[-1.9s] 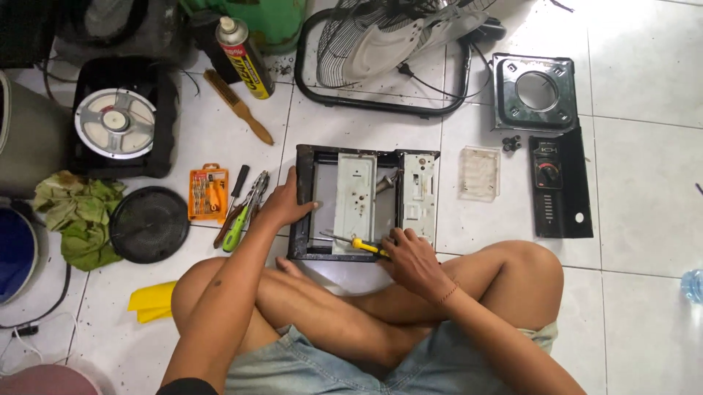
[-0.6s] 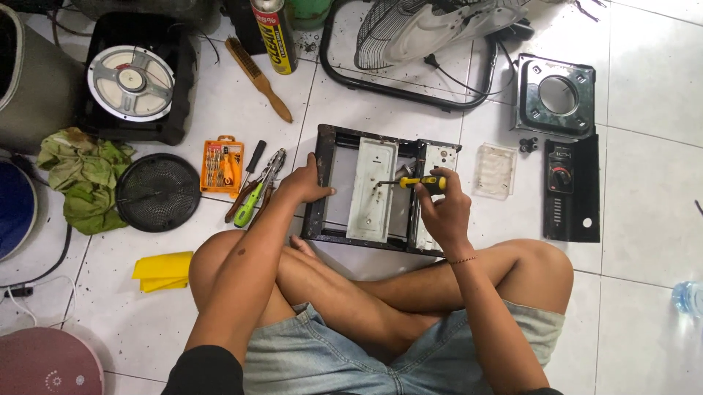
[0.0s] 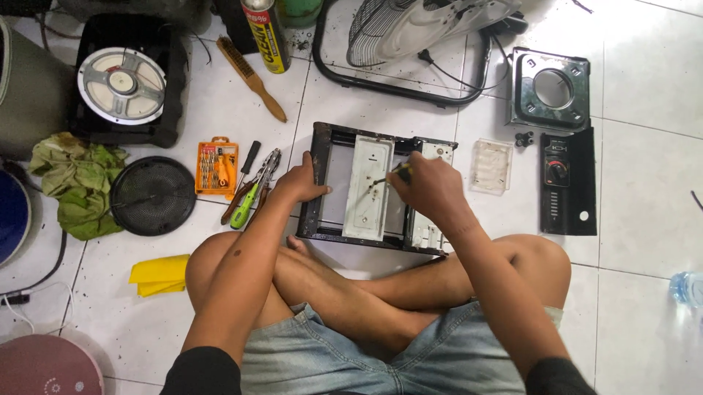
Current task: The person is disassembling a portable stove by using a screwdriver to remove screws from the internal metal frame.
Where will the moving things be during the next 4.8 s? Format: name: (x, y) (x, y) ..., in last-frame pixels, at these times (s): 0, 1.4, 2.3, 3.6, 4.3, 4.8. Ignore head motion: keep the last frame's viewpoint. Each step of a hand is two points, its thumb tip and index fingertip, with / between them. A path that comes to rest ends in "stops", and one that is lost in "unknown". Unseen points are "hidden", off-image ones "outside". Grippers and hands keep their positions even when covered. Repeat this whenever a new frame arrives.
yellow and black screwdriver: (395, 176) (377, 182) (378, 180) (377, 180) (378, 181) (391, 208)
right hand: (393, 178)/(413, 173) (382, 167)/(396, 166) (387, 165)/(397, 158) (380, 179)/(383, 150) (378, 170)/(400, 164) (403, 220)/(406, 208)

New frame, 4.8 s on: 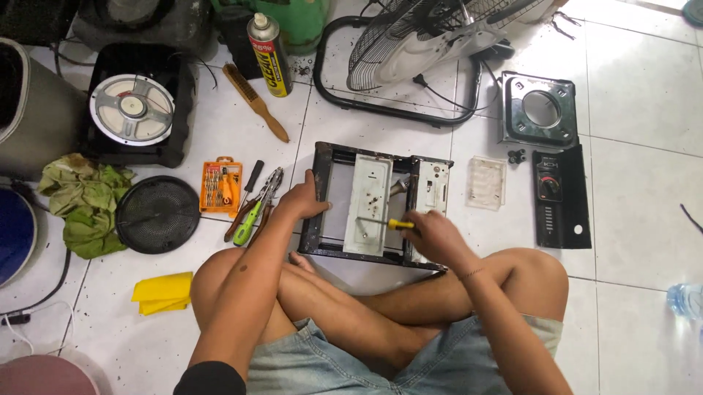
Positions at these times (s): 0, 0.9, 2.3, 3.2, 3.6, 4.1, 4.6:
yellow and black screwdriver: (393, 224) (383, 228) (402, 229) (402, 228) (493, 159) (488, 181) (498, 212)
left hand: (325, 203)/(307, 172) (328, 202)/(308, 172) (340, 203)/(319, 173) (336, 208)/(313, 180) (341, 205)/(315, 179) (337, 202)/(310, 184) (335, 209)/(311, 209)
right hand: (405, 235)/(407, 224) (386, 202)/(385, 198) unknown

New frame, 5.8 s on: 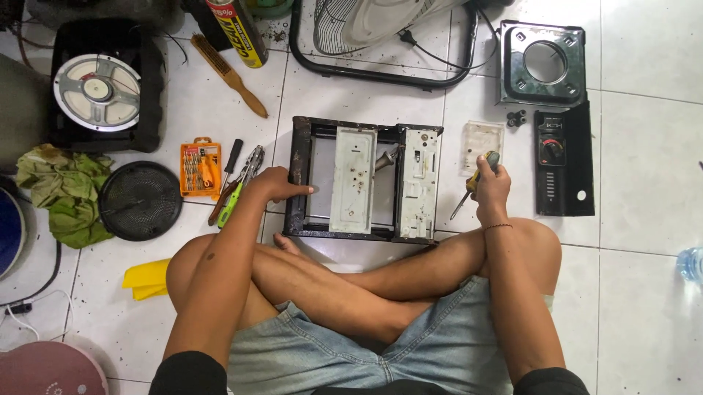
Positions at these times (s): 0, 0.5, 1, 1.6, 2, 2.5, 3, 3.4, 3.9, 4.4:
yellow and black screwdriver: (475, 183) (475, 182) (474, 183) (474, 180) (481, 137) (457, 141) (464, 154) (426, 194) (387, 234) (382, 232)
left hand: (314, 190)/(286, 191) (315, 191)/(288, 188) (315, 190)/(288, 189) (310, 180)/(288, 169) stops
right hand: (482, 157)/(483, 166) (481, 156)/(483, 165) (480, 155)/(483, 164) (485, 155)/(485, 165) (503, 125)/(510, 120) (464, 134)/(509, 116) (480, 138)/(483, 143) (416, 188)/(428, 177) (373, 239)/(390, 223) (367, 237)/(384, 221)

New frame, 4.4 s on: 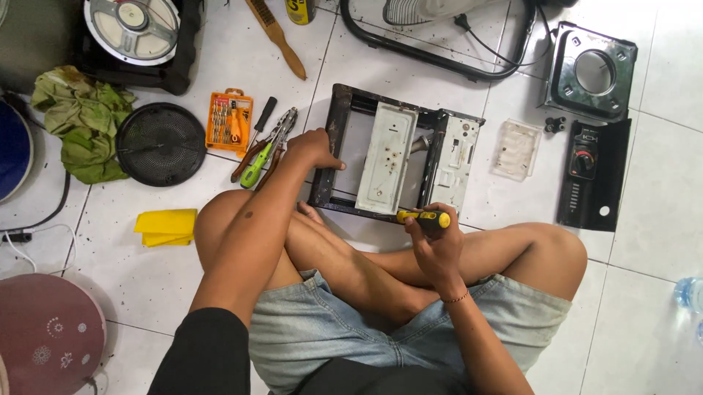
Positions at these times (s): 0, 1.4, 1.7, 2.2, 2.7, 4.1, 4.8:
yellow and black screwdriver: (417, 217) (394, 219) (397, 209) (395, 206) (396, 204) (407, 207) (394, 213)
left hand: (341, 166)/(319, 138) (373, 210)/(402, 210) (388, 230)/(398, 216) (385, 224)/(394, 207) (380, 220)/(395, 209) (392, 228)/(400, 210) (368, 184)/(362, 173)
right hand: (406, 220)/(426, 207) (388, 226)/(392, 207) (388, 218)/(403, 199) (387, 212)/(404, 193) (396, 213)/(402, 197) (403, 217)/(420, 197) (388, 208)/(415, 226)

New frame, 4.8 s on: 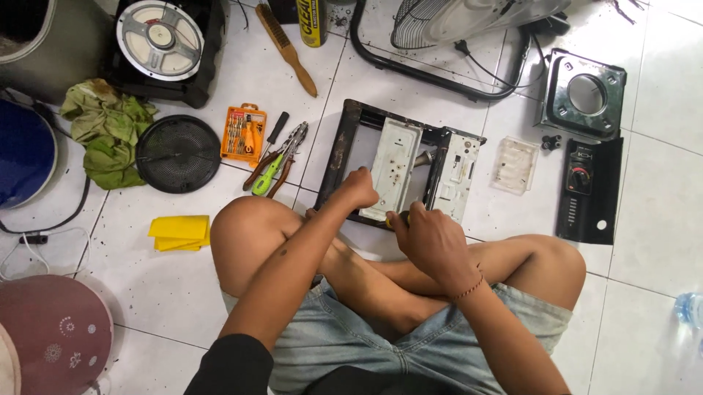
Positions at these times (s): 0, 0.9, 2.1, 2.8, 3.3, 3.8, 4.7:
yellow and black screwdriver: (400, 219) (395, 231) (427, 239) (421, 237) (421, 236) (407, 229) (399, 228)
left hand: (371, 197)/(365, 186) (371, 219)/(360, 201) (365, 198)/(361, 197) stops
right hand: (394, 214)/(419, 232) (403, 238)/(402, 223) (423, 239)/(425, 236) (417, 237)/(421, 234) (419, 236)/(421, 232) (406, 237)/(410, 228) (408, 231)/(410, 233)

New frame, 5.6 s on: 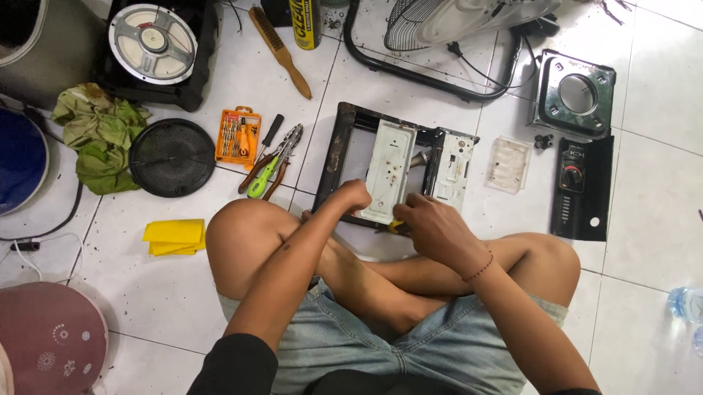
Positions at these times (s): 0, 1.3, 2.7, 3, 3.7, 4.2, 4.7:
yellow and black screwdriver: (397, 225) (382, 244) (400, 225) (398, 223) (397, 212) (395, 205) (396, 206)
left hand: (362, 202)/(357, 199) (372, 216)/(362, 209) (366, 227)/(368, 205) stops
right hand: (408, 234)/(400, 219) (395, 260)/(407, 249) (395, 233)/(413, 211) (393, 230)/(408, 210) (422, 209)/(397, 202) (417, 199)/(388, 197) (413, 198)/(393, 193)

